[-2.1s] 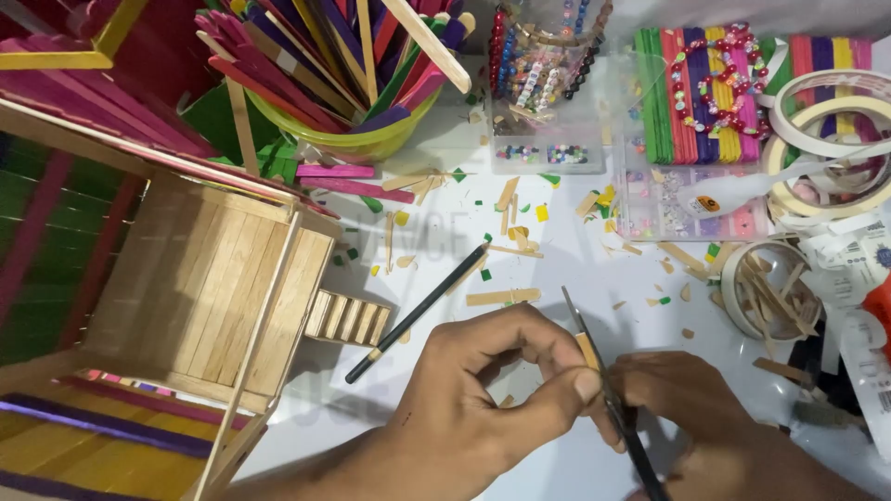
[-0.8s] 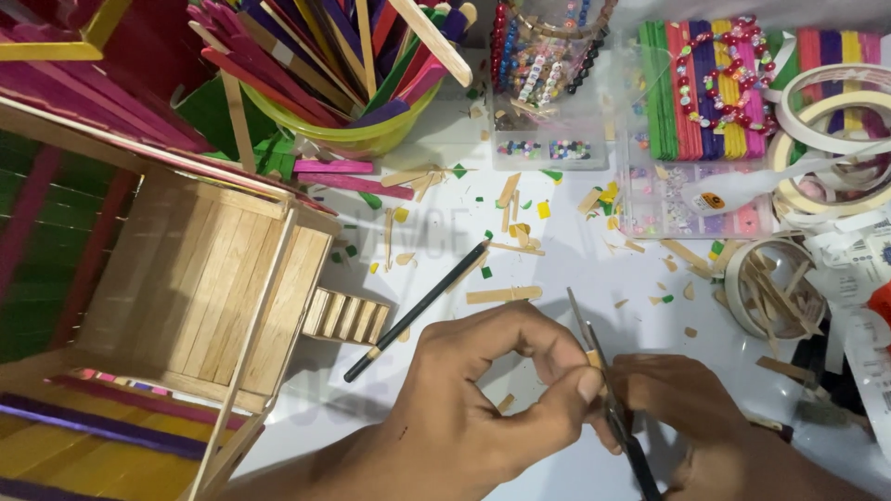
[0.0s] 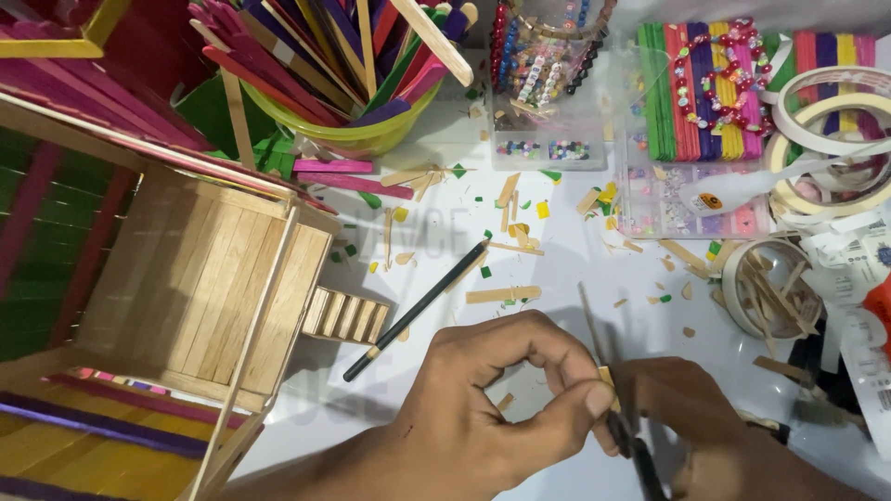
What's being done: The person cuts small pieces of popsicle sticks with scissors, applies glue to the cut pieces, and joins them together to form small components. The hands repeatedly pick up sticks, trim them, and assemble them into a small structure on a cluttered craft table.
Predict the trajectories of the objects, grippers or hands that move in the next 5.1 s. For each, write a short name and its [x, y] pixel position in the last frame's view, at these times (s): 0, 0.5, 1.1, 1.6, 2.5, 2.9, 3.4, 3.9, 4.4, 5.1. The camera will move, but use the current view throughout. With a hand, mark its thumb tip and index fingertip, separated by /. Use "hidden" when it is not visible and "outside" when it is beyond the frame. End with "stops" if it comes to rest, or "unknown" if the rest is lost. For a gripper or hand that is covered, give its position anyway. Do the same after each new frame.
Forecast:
black-handled scissors: [620, 411] [607, 405] [608, 404] [608, 399] stops
small cut wooden stick piece: [606, 377] [587, 353] [588, 351] [586, 346] [585, 346] [592, 355] [593, 353] [600, 357] [596, 354] [595, 351]
left hand: [607, 387]/[590, 400] [594, 358]/[580, 372] [588, 357]/[572, 370] [580, 356]/[573, 357] [578, 354]/[568, 359] [598, 370]/[583, 377] [588, 366]/[572, 371] [603, 371]/[593, 379] [591, 370]/[579, 371] [591, 364]/[577, 369]
right hand: outside/[613, 451] outside/[596, 435] outside/[608, 441] outside/[615, 443] outside/[615, 448] outside/[605, 440] outside/[617, 446] outside/[624, 445] [604, 495]/[618, 443] outside/[630, 449]

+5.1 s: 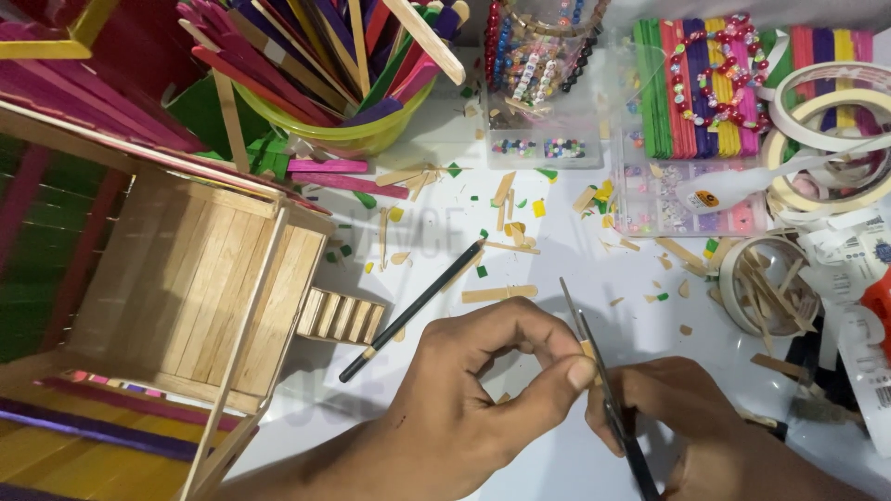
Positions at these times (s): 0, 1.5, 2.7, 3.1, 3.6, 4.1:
black-handled scissors: [608, 395] [606, 387] [604, 372] [595, 375] [594, 380] [586, 376]
small cut wooden stick piece: [588, 351] [581, 341] [580, 339] [571, 334] [569, 334] [563, 326]
left hand: [584, 365]/[570, 370] [575, 368]/[516, 364] [558, 336]/[558, 346] [567, 354]/[561, 354] [560, 342]/[555, 345] [558, 344]/[550, 343]
right hand: outside/[625, 448] outside/[614, 434] outside/[618, 414] outside/[606, 409] [601, 496]/[614, 425] [598, 490]/[601, 428]

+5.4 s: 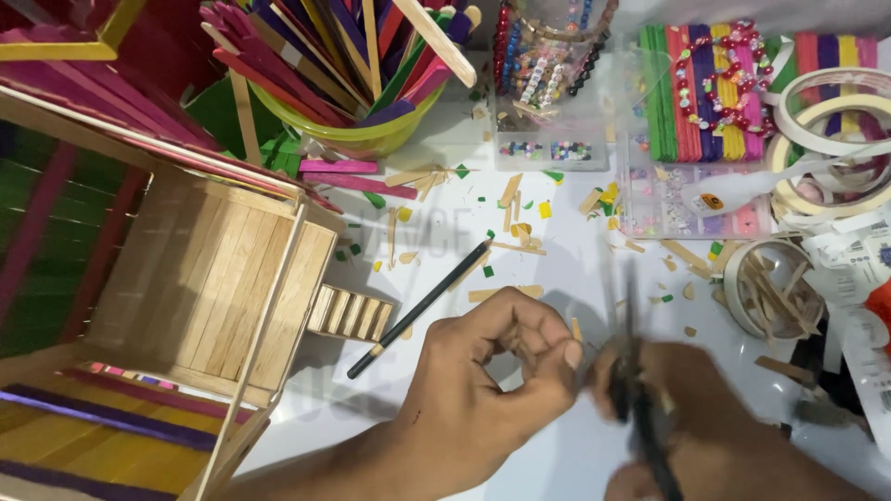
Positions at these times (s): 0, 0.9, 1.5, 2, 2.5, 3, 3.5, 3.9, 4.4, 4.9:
black-handled scissors: [632, 376] [639, 312] stops
small cut wooden stick piece: [576, 333] [570, 361] hidden hidden hidden hidden hidden [573, 336] [576, 343] [579, 345]
thin wooden stick with pointed tip: hidden hidden [766, 296] [780, 313] [598, 369] [616, 320] [619, 332] [605, 295] [623, 309] [631, 320]
left hand: [572, 354]/[562, 354] [573, 381]/[552, 357] [568, 371]/[567, 352] [568, 368]/[569, 346] [540, 318]/[544, 304] [554, 321]/[564, 317] [560, 343]/[554, 310] [561, 343]/[558, 301] [558, 344]/[565, 321] [562, 344]/[570, 321]
right hand: [605, 487]/[619, 417] [800, 365]/[803, 275] [808, 349]/[792, 330] [837, 369]/[827, 352] [654, 354]/[653, 349] [631, 326]/[643, 326] [563, 378]/[562, 343] [582, 357]/[586, 363] [585, 364]/[588, 365] [590, 369]/[593, 370]

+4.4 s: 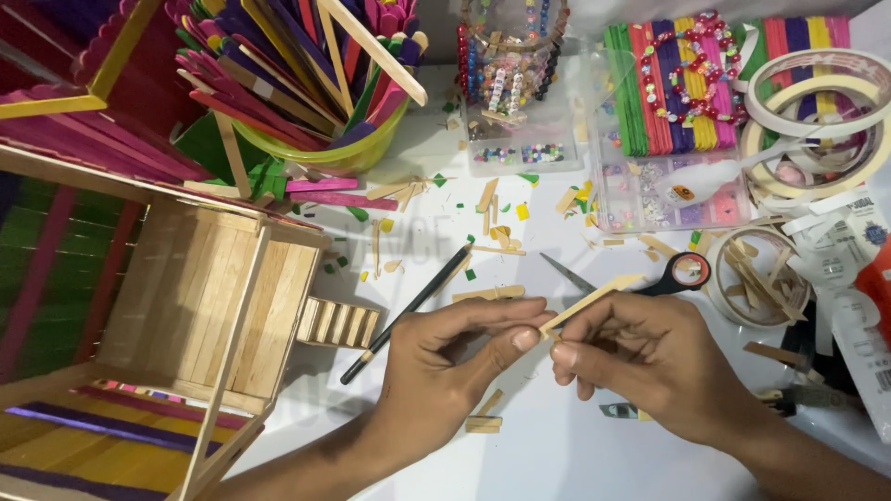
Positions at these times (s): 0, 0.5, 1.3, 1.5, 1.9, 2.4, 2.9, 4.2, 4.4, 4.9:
small cut wooden stick piece: [551, 335] [559, 338] [547, 343] [535, 334] [530, 333] [532, 348] [531, 345] [540, 344] stops
thin wooden stick with pointed tip: [590, 299] [597, 310] [589, 311] [569, 292] [562, 289] [571, 316] [542, 334] [536, 334] [542, 334] [559, 314]
left hand: [530, 337]/[537, 314] [533, 336]/[539, 314] [536, 343]/[532, 318] [525, 326]/[513, 300] [522, 320]/[499, 305] [525, 338]/[510, 333] [527, 350]/[519, 337] [535, 348]/[520, 338] [525, 349]/[513, 342] [508, 317]/[512, 324]
right hand: [564, 355]/[568, 356] [569, 360]/[573, 361] [554, 358]/[542, 346] [608, 299]/[595, 323] [674, 264]/[661, 249] [805, 199]/[799, 190] [542, 374]/[557, 339] [529, 386]/[548, 338] [547, 351]/[551, 336] [581, 312]/[562, 295]

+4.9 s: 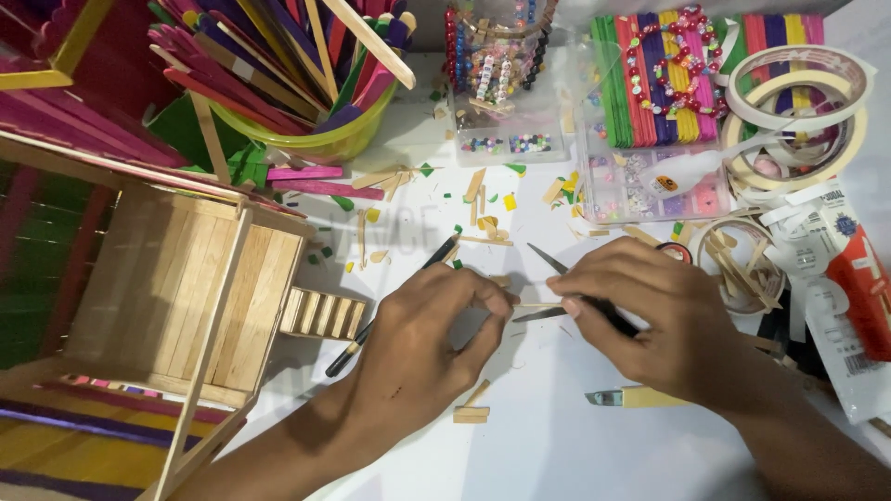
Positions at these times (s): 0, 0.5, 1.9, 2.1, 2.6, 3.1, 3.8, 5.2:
thin wooden stick with pointed tip: [546, 305] [544, 314] [521, 315] [541, 291] [515, 275] [530, 273] [534, 283] [533, 280]
left hand: [495, 308]/[500, 314] [513, 328]/[494, 324] [519, 322]/[496, 326] [510, 315]/[491, 296] [518, 327]/[499, 301] [522, 333]/[513, 305] [520, 330]/[508, 307] [504, 335]/[468, 323]
right hand: [567, 302]/[549, 285] [564, 320]/[560, 309] [517, 345]/[532, 318] [527, 339]/[546, 312] [536, 323]/[541, 317] [542, 320]/[545, 314] [548, 326]/[547, 318] [540, 335]/[544, 330]

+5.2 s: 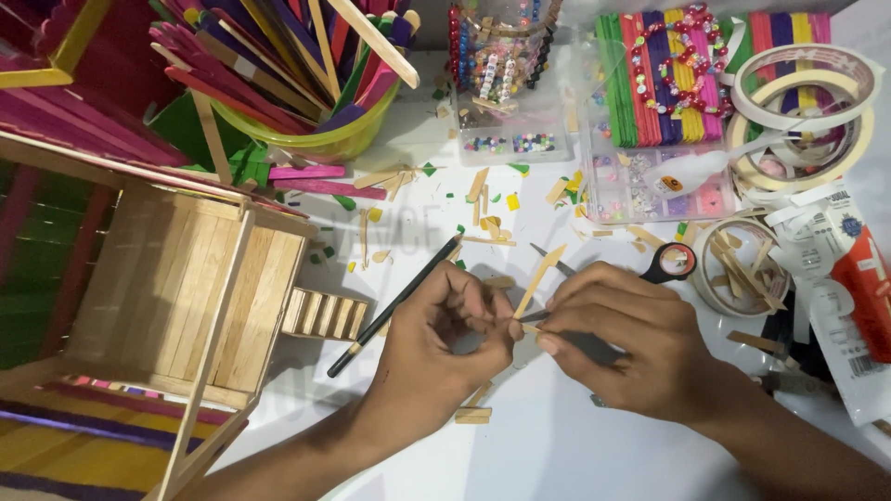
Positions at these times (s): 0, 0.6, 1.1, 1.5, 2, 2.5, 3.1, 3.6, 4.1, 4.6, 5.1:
small cut wooden stick piece: [530, 328] [524, 318] [527, 318] [536, 364] [535, 347] [534, 328] [511, 280] [519, 223] [528, 239] [520, 238] [528, 258]
thin wooden stick with pointed tip: [537, 281] [527, 270] [529, 269] [572, 332] [554, 364] [536, 347] stops
white glue bottle with long nozzle: [691, 173] [691, 173] [717, 174] [716, 268] [694, 258] [670, 277] [654, 310] [663, 281] [701, 340] [713, 341] [729, 362]
left hand: [508, 336]/[472, 324] [499, 321]/[458, 314] [510, 318]/[473, 313] [523, 361]/[522, 345] [499, 369]/[503, 373] [507, 340]/[515, 333] [501, 289]/[512, 283] [514, 238]/[518, 230] [522, 262]/[523, 239] [516, 261]/[520, 240] [523, 279]/[484, 294]
right hand: [544, 336]/[548, 331] [782, 212]/[786, 233] [693, 179]/[737, 205] [681, 288]/[681, 269] [665, 273]/[666, 251] [642, 290]/[616, 290] [621, 315]/[641, 333] [634, 304]/[643, 257] [672, 354]/[687, 334] [679, 358]/[714, 366] [705, 381]/[764, 409]

